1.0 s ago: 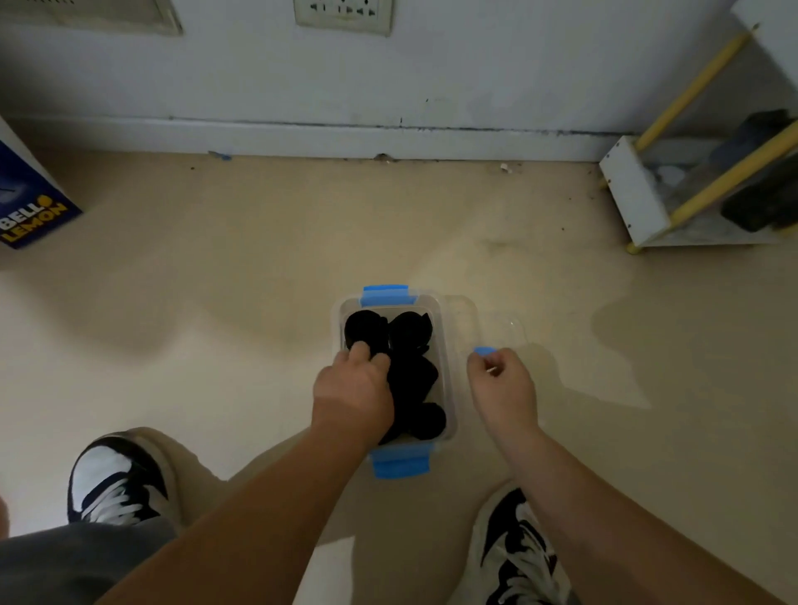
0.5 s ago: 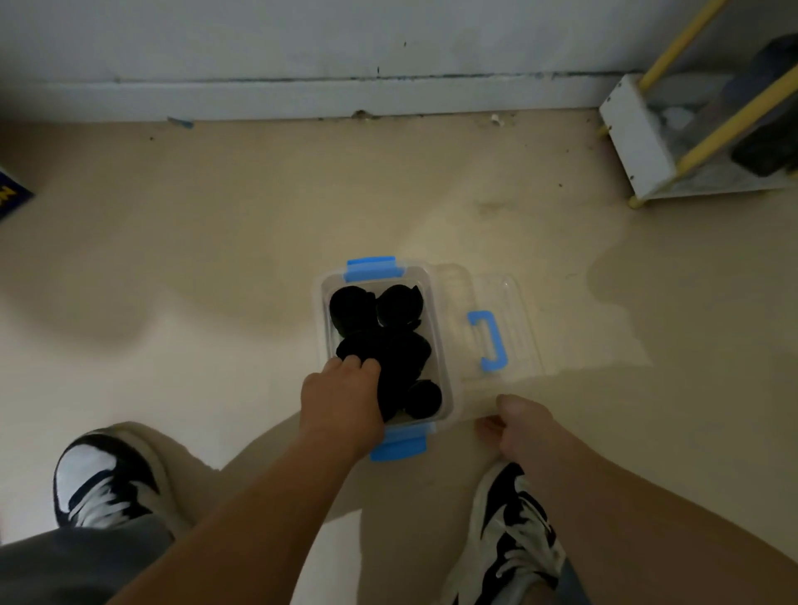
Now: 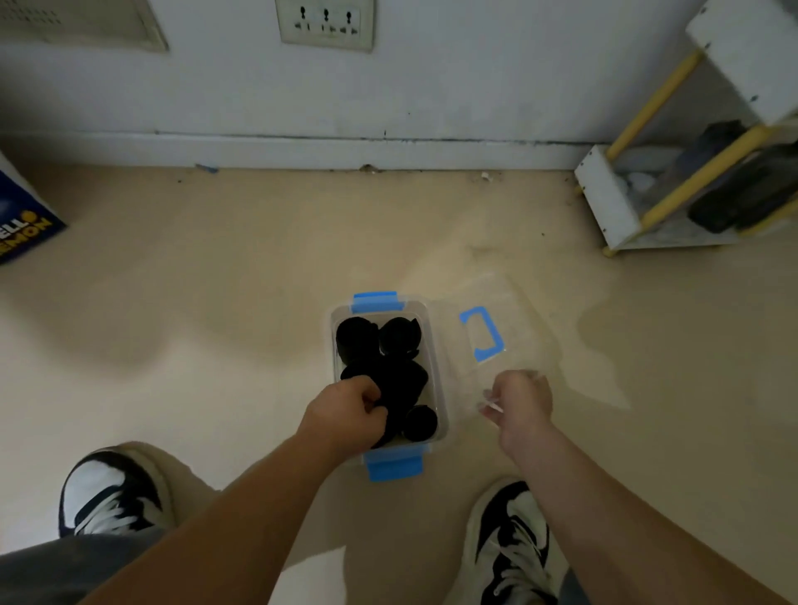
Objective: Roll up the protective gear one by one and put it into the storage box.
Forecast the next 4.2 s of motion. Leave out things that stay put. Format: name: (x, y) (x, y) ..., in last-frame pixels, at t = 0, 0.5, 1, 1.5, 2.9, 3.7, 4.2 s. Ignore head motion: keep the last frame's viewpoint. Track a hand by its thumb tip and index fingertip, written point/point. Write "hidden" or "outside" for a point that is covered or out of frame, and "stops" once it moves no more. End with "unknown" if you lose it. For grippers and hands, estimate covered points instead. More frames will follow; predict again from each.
clear plastic storage box with blue latches: (388, 380) (388, 380) (388, 380) (383, 390) (368, 402) (424, 297) (441, 239)
clear plastic lid with blue handle: (487, 342) (399, 377) (379, 377) (373, 384) (338, 399) (421, 281) (434, 217)
left hand: (378, 408)/(377, 396) (362, 389)/(349, 405) (350, 402)/(327, 419) (341, 423)/(325, 449) (308, 426)/(302, 453) (378, 334)/(362, 316) (368, 269)/(355, 255)
right hand: (500, 393)/(502, 375) (393, 460)/(387, 451) (419, 392)/(429, 352) (415, 406)/(424, 377) (414, 342)/(429, 345) (422, 321)/(415, 319) (429, 257)/(426, 255)

